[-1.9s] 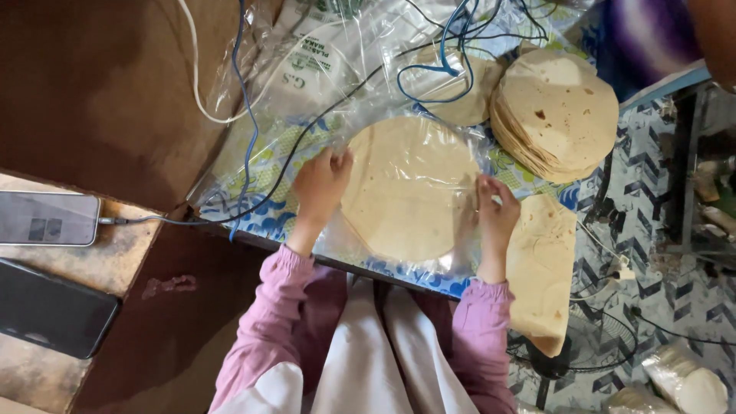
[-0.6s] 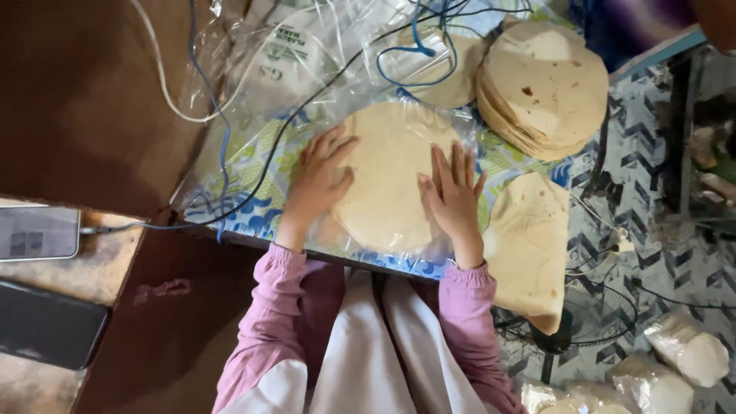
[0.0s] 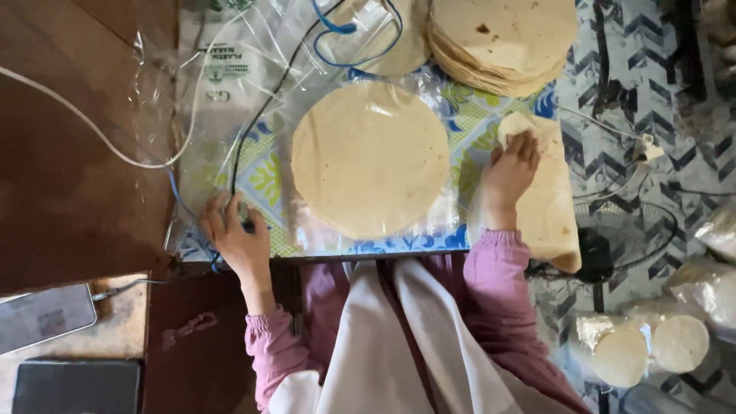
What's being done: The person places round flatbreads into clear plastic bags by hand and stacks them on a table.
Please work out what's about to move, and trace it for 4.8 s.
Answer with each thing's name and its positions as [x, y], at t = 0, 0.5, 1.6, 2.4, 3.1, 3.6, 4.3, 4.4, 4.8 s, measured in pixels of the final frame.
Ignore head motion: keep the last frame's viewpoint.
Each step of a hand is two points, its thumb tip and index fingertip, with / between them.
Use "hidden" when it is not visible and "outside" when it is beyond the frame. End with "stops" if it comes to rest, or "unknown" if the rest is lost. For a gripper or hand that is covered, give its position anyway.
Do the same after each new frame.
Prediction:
creased round flatbread: [541, 193] [541, 193] [541, 193] [525, 183] [522, 180] [522, 184] [520, 176] [523, 177] [528, 180]
left hand: [248, 210]/[238, 196] [255, 220]/[257, 217] [487, 250]/[483, 219] [496, 239]/[489, 198] [486, 232]/[489, 219] [480, 237]/[483, 230] [532, 235]/[546, 221] [535, 243]/[558, 224] [538, 225]/[547, 213]
right hand: [498, 148]/[516, 133] [463, 219]/[502, 180] [473, 231]/[489, 209] [542, 227]/[527, 225] [512, 228]/[503, 216] [503, 259]/[510, 250] [533, 250]/[545, 236] [537, 246]/[548, 235] [569, 268]/[591, 236]

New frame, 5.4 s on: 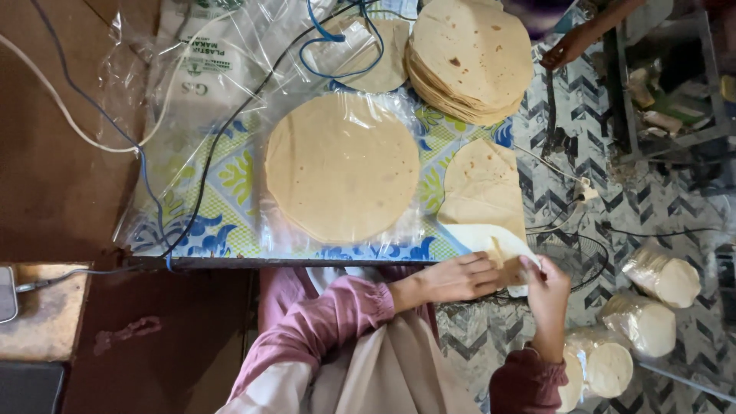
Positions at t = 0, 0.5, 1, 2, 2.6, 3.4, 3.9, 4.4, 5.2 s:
creased round flatbread: [485, 219] [501, 228] [495, 224] outside [366, 159] [352, 176] [352, 173] [351, 169] [366, 169]
left hand: [480, 289]/[497, 284] [472, 294]/[480, 289] [500, 283]/[509, 263] [508, 271]/[513, 225] [321, 212]/[323, 211] [294, 166]/[288, 168] [287, 163]/[276, 164] [293, 142]/[277, 152] [310, 161]/[315, 149]
right hand: [524, 260]/[524, 258] [539, 232]/[538, 232] [540, 217]/[538, 218] [696, 256]/[688, 242] [451, 160]/[450, 153] [412, 160]/[424, 135] [420, 171]/[414, 149] [414, 161]/[415, 150] [420, 172]/[419, 159]

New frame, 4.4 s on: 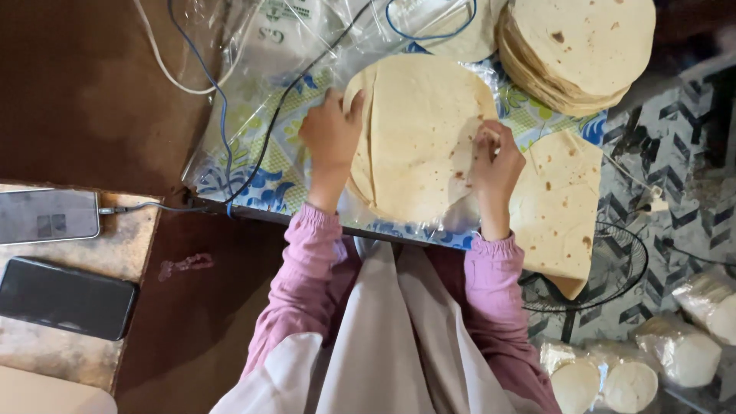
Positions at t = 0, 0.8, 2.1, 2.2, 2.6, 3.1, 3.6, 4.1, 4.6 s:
creased round flatbread: [421, 136] [429, 138] [423, 148] [422, 148] [417, 146] [416, 146] [407, 149] stops
clear plastic sheet: hidden hidden hidden hidden hidden hidden [259, 90] [391, 214] [422, 178]
left hand: [361, 98]/[342, 106] [376, 121]/[384, 108] [368, 138]/[356, 100] [362, 136]/[349, 98] [354, 125]/[352, 97] [365, 116]/[346, 101] [274, 111]/[231, 74] [417, 248]/[424, 233] [369, 154]/[371, 143]
right hand: [484, 138]/[488, 126] [487, 151]/[489, 137] [455, 161]/[472, 122] [457, 158]/[471, 122] [474, 152]/[473, 124] [458, 161]/[460, 134] [468, 155]/[461, 135] [419, 226]/[433, 165] [499, 184]/[496, 173]

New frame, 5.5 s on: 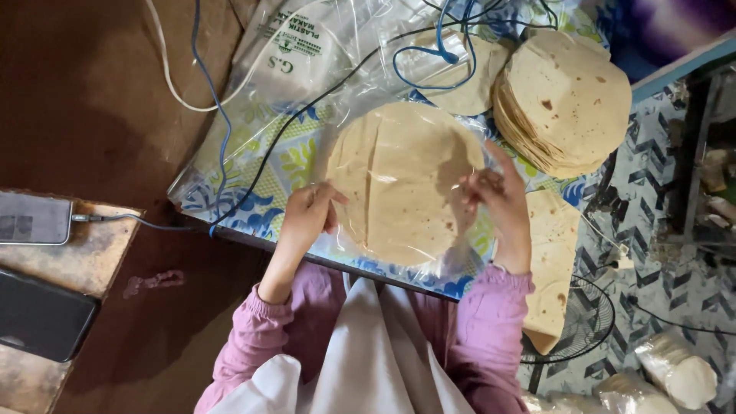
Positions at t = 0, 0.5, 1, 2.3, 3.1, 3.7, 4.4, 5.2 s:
clear plastic sheet: [403, 190] [408, 187] [412, 185] [400, 171] stops
spotted round flatbread: [550, 259] [550, 259] [550, 259] [550, 259] [548, 265] [535, 249] [540, 261] [573, 283]
left hand: [331, 186]/[344, 205] [331, 199]/[320, 201] [408, 207]/[388, 143] [302, 173]/[306, 157] [478, 293]/[483, 257] [490, 293]/[492, 251] [493, 289]/[489, 249] [486, 293]/[486, 253]
right hand: [467, 187]/[489, 144] [490, 150]/[526, 127] [407, 215]/[448, 169] [474, 269]/[521, 246] [509, 306]/[510, 289] [506, 283]/[512, 273] [584, 286]/[575, 274] [635, 302]/[625, 286]

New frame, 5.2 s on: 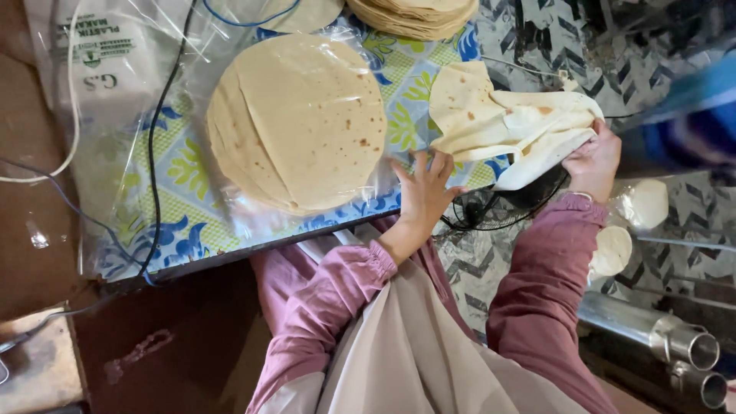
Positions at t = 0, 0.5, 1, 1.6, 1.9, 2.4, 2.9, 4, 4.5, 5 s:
spotted round flatbread: [538, 132] [579, 157] [652, 163] [477, 185] [421, 198] [338, 114] [312, 115] [380, 56] [281, 6] [281, 6]
wrinkled, torn round flatbread: [460, 94] [460, 94] [460, 94] [460, 94] [460, 94] [460, 94] [460, 94] [460, 94] [460, 94] [489, 143]
left hand: [463, 188]/[443, 152] [460, 188]/[440, 153] [452, 186]/[437, 153] [408, 157]/[426, 146] [334, 198]/[351, 187] [258, 122]/[243, 96] [254, 131]/[217, 106] [253, 134]/[227, 123] [256, 145]/[233, 127] [270, 146]/[251, 132]
right hand: [599, 117]/[585, 107] [657, 142]/[642, 134] [727, 148]/[702, 130] [552, 139]/[528, 119] [500, 204]/[475, 167] [419, 102]/[408, 79] [383, 100]/[383, 70] outside [431, 88]/[444, 60] [517, 189]/[509, 171]

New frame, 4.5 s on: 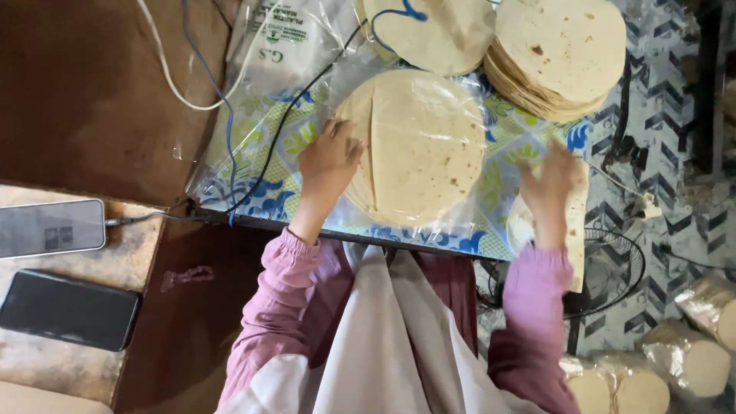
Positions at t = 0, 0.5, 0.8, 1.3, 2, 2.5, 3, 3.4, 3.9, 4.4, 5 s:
wrinkled, torn round flatbread: [558, 224] [561, 233] [563, 233] [499, 296] [417, 156] [417, 143] [437, 9] outside stops
brown-spotted round flatbreads: [559, 44] [559, 44] [559, 44] [559, 44] [559, 44] [559, 44] [559, 44] [559, 44] [559, 44] [559, 44] [578, 54]
left hand: [362, 146]/[351, 125] [374, 152]/[364, 135] [368, 149]/[360, 134] [455, 298]/[456, 195] [359, 133]/[350, 129] [362, 149]/[344, 124] [373, 170]/[352, 146] [356, 170]/[349, 156] [330, 181]/[325, 182] [321, 177]/[323, 178] [323, 174]/[326, 176]
right hand: [527, 162]/[550, 142] [571, 286]/[568, 266] [612, 268]/[606, 257] [661, 232]/[673, 218] [489, 159]/[488, 130] [470, 167]/[477, 137] outside [428, 86]/[429, 58] [536, 122]/[549, 75] [609, 87]/[613, 86] [641, 77]/[649, 84]

